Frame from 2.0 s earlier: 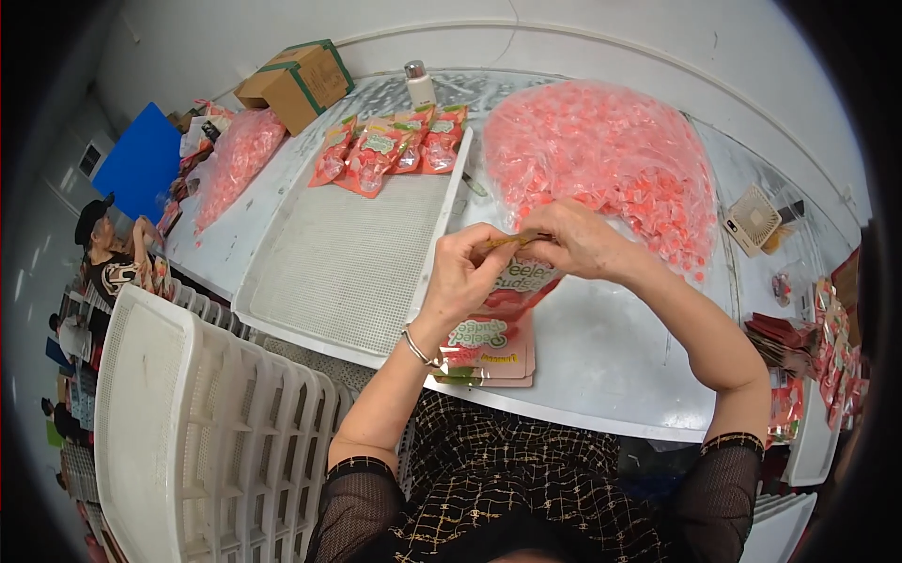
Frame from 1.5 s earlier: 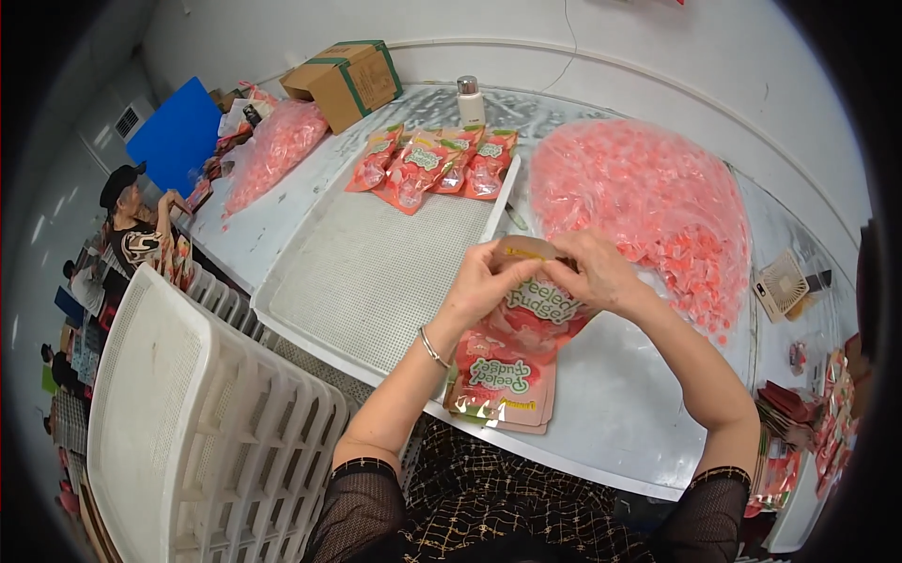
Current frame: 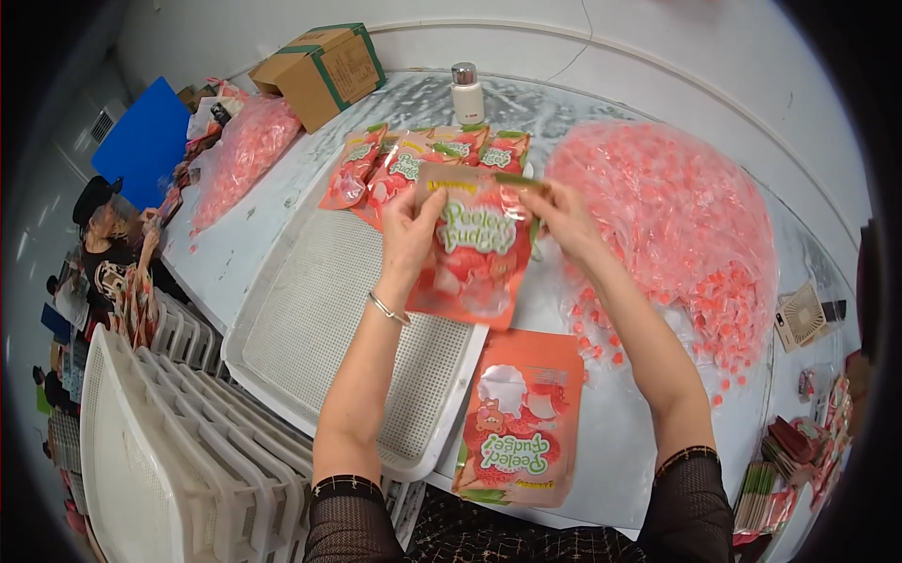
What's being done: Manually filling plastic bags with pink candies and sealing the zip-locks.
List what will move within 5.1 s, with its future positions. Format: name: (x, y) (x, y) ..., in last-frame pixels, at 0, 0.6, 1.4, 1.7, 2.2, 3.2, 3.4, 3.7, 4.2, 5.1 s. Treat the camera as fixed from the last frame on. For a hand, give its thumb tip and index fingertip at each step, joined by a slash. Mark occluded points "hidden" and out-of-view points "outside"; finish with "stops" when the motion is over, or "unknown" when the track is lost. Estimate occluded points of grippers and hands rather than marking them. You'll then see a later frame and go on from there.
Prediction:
red Peeled Fudge zip pouch: (472, 245) (473, 186) stops
red Peeled Fudge zip pouch: (520, 417) (520, 417) (520, 417) (516, 406) (516, 431) (549, 408) (562, 431) (550, 450) (530, 462) (548, 461)
handful of wrapped pink candies: hidden hidden (677, 358) (677, 408) (691, 439) (691, 439) (685, 429) (695, 461) (702, 470) (711, 471)
left hand: (444, 196)/(444, 188) (484, 235)/(479, 202) (509, 497)/(513, 490) (515, 479)/(509, 476) (557, 452)/(543, 460) (594, 422)/(588, 425) (600, 453)/(584, 459) (583, 472)/(573, 479) (562, 494)/(544, 499) (580, 498)/(585, 491)
right hand: (520, 197)/(516, 194) (577, 279)/(578, 261) (665, 363)/(677, 349) (670, 424)/(682, 398) (582, 461)/(583, 454) (618, 474)/(628, 451) (668, 417)/(689, 401) (673, 454)/(692, 435) (778, 451)/(775, 438) (705, 432)/(718, 420)

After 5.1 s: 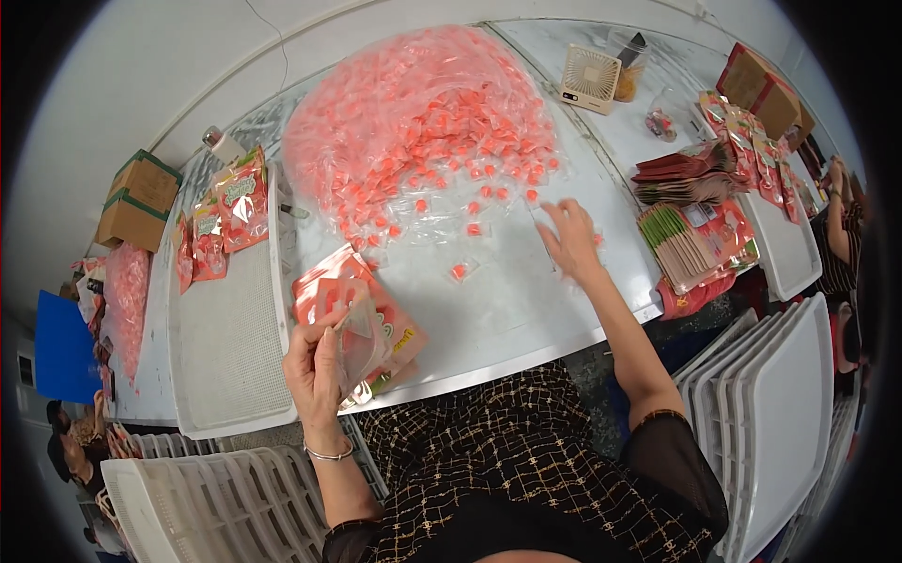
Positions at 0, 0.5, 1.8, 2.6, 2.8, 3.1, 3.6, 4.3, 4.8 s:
red Peeled Fudge zip pouch: (352, 332) (339, 341) (340, 269) (345, 319) (335, 316) (346, 322) (350, 294) (349, 313) (370, 294)
left hand: (329, 330)/(339, 325) (306, 346)/(315, 346) (313, 272)/(316, 284) (320, 320)/(326, 323) (313, 320)/(319, 325) (317, 319)/(320, 331) (347, 302)/(347, 310) (320, 302)/(323, 314) (343, 283)/(344, 292)
right hand: (541, 225)/(544, 208) (457, 211)/(467, 195) (659, 109)/(662, 109) (474, 230)/(469, 212) (523, 187)/(517, 175) (556, 204)/(554, 207) (404, 356)/(394, 341) (447, 280)/(452, 259) (472, 296)/(474, 276)

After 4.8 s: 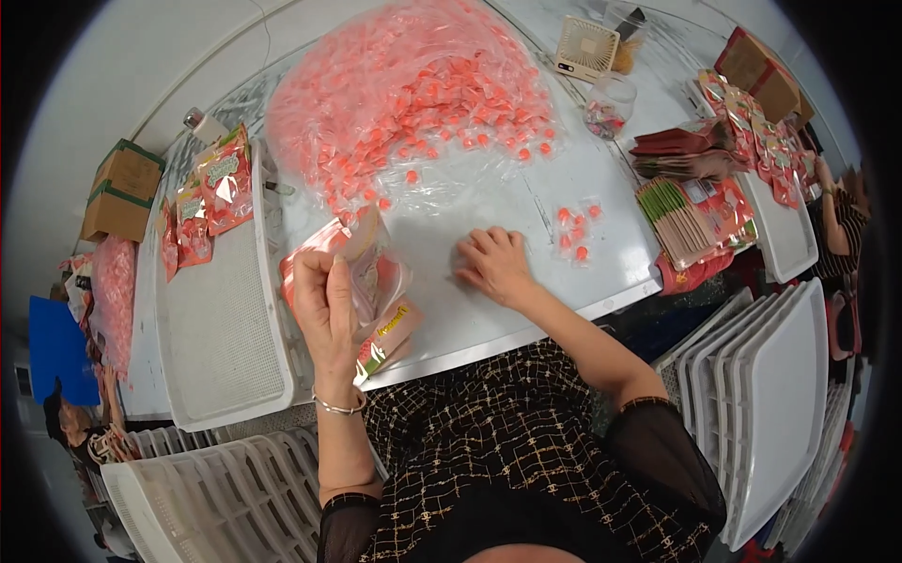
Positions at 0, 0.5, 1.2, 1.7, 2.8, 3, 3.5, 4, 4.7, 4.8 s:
red Peeled Fudge zip pouch: (362, 273) (322, 284) (306, 304) (297, 309) (302, 325) (318, 296) (420, 219) (449, 204) (453, 198) (459, 205)
handful of wrapped pink candies: (575, 231) (575, 231) (575, 231) (575, 231) (575, 231) (575, 231) (575, 231) (575, 231) (575, 231) (554, 238)
handful of wrapped pink candies: hidden hidden (381, 200) (435, 242) (435, 242) (428, 248) (476, 155) (448, 166) hidden hidden
left hand: (332, 263)/(334, 272) (284, 283)/(288, 294) (263, 311)/(269, 320) (263, 312)/(269, 320) (265, 328)/(272, 337) (276, 291)/(282, 302) (389, 195)/(383, 202) (422, 163)/(418, 167) (416, 172)/(411, 184) (424, 177)/(419, 188)
right hand: (467, 271)/(468, 250) (474, 267)/(472, 239) (377, 210)/(381, 192) (422, 194)/(418, 182) (445, 215)/(445, 190) (405, 267)/(402, 232) (466, 117)/(450, 120) (454, 174)/(441, 149) (548, 234)/(557, 195) (532, 253)/(542, 213)

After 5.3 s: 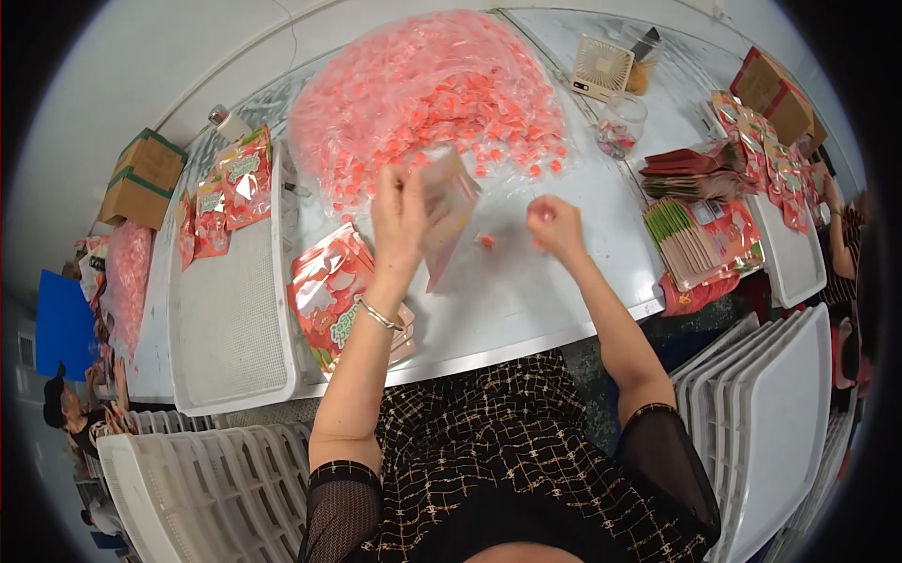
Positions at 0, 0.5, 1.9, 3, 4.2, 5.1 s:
red Peeled Fudge zip pouch: (447, 211) (470, 238) (439, 254) (418, 228) (334, 290) (332, 260)
handful of wrapped pink candies: (544, 218) (454, 166) hidden hidden hidden hidden
left hand: (417, 175)/(415, 187) (445, 174)/(441, 180) (409, 204)/(409, 211) (383, 198)/(390, 194) (319, 274)/(327, 259) (295, 249)/(308, 241)
right hand: (530, 213)/(531, 213) (462, 172)/(465, 156) (402, 207)/(410, 185) (442, 239)/(429, 225) (349, 249)/(350, 223) (333, 225)/(329, 213)

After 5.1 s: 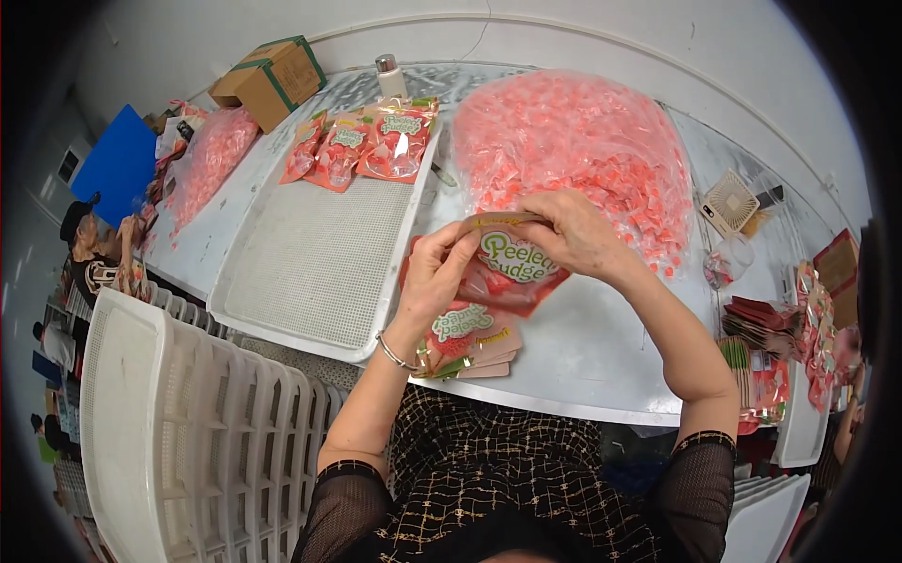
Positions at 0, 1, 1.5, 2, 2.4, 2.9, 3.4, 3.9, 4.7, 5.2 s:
red Peeled Fudge zip pouch: (510, 265) (375, 151) (388, 148) (389, 165) stops
red Peeled Fudge zip pouch: (454, 312) (454, 312) (454, 312) (454, 312) (461, 294) (464, 291) (492, 309) (482, 314) (499, 322) (510, 324)
handful of wrapped pink candies: hidden hidden (576, 213) (559, 254) (584, 292) (599, 295) (595, 294) (631, 333) (629, 337) (662, 343)
left hand: (479, 234)/(490, 235) (410, 195)/(376, 169) (403, 183)/(384, 165) (466, 369)/(469, 356) (465, 337)/(453, 335) (470, 303)/(464, 305) (486, 314)/(480, 316) (455, 310)/(446, 326) (473, 330)/(465, 345) (478, 326)/(469, 344)
right hand: (524, 235)/(522, 222) (388, 137)/(391, 130) (550, 216)/(569, 196) (549, 262)/(559, 231) (575, 304)/(585, 271) (490, 337)/(491, 330) (579, 303)/(590, 283) (696, 312)/(696, 297) (625, 319)/(632, 306) (578, 342)/(584, 326)

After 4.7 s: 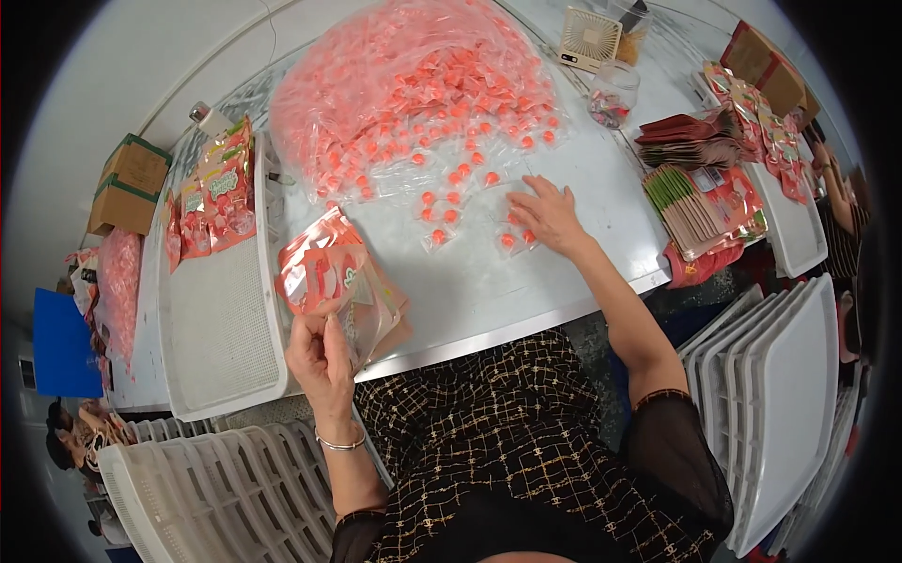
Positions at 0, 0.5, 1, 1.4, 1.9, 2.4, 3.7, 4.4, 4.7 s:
red Peeled Fudge zip pouch: (345, 298) (351, 295) (350, 304) (325, 304) (339, 313) (332, 321) (335, 308) (318, 298) (368, 206)
handful of wrapped pink candies: (524, 228) (546, 221) stops
handful of wrapped pink candies: hidden hidden hidden hidden hidden (472, 166) (471, 163) (455, 205) (436, 241)
left hand: (327, 319)/(331, 336) (324, 315)/(327, 336) (324, 320)/(328, 337) (296, 324)/(302, 340) (306, 332)/(309, 352) (300, 338)/(304, 357) (313, 325)/(311, 348) (289, 305)/(296, 317) (338, 204)/(341, 210)
right hand: (523, 209)/(524, 192) (484, 258)/(480, 239) (506, 246)/(487, 234) (515, 229)/(508, 206) (438, 224)/(435, 207) (455, 207)/(439, 206) (453, 166)/(464, 145) (429, 207)/(437, 187) (424, 242)/(426, 235)

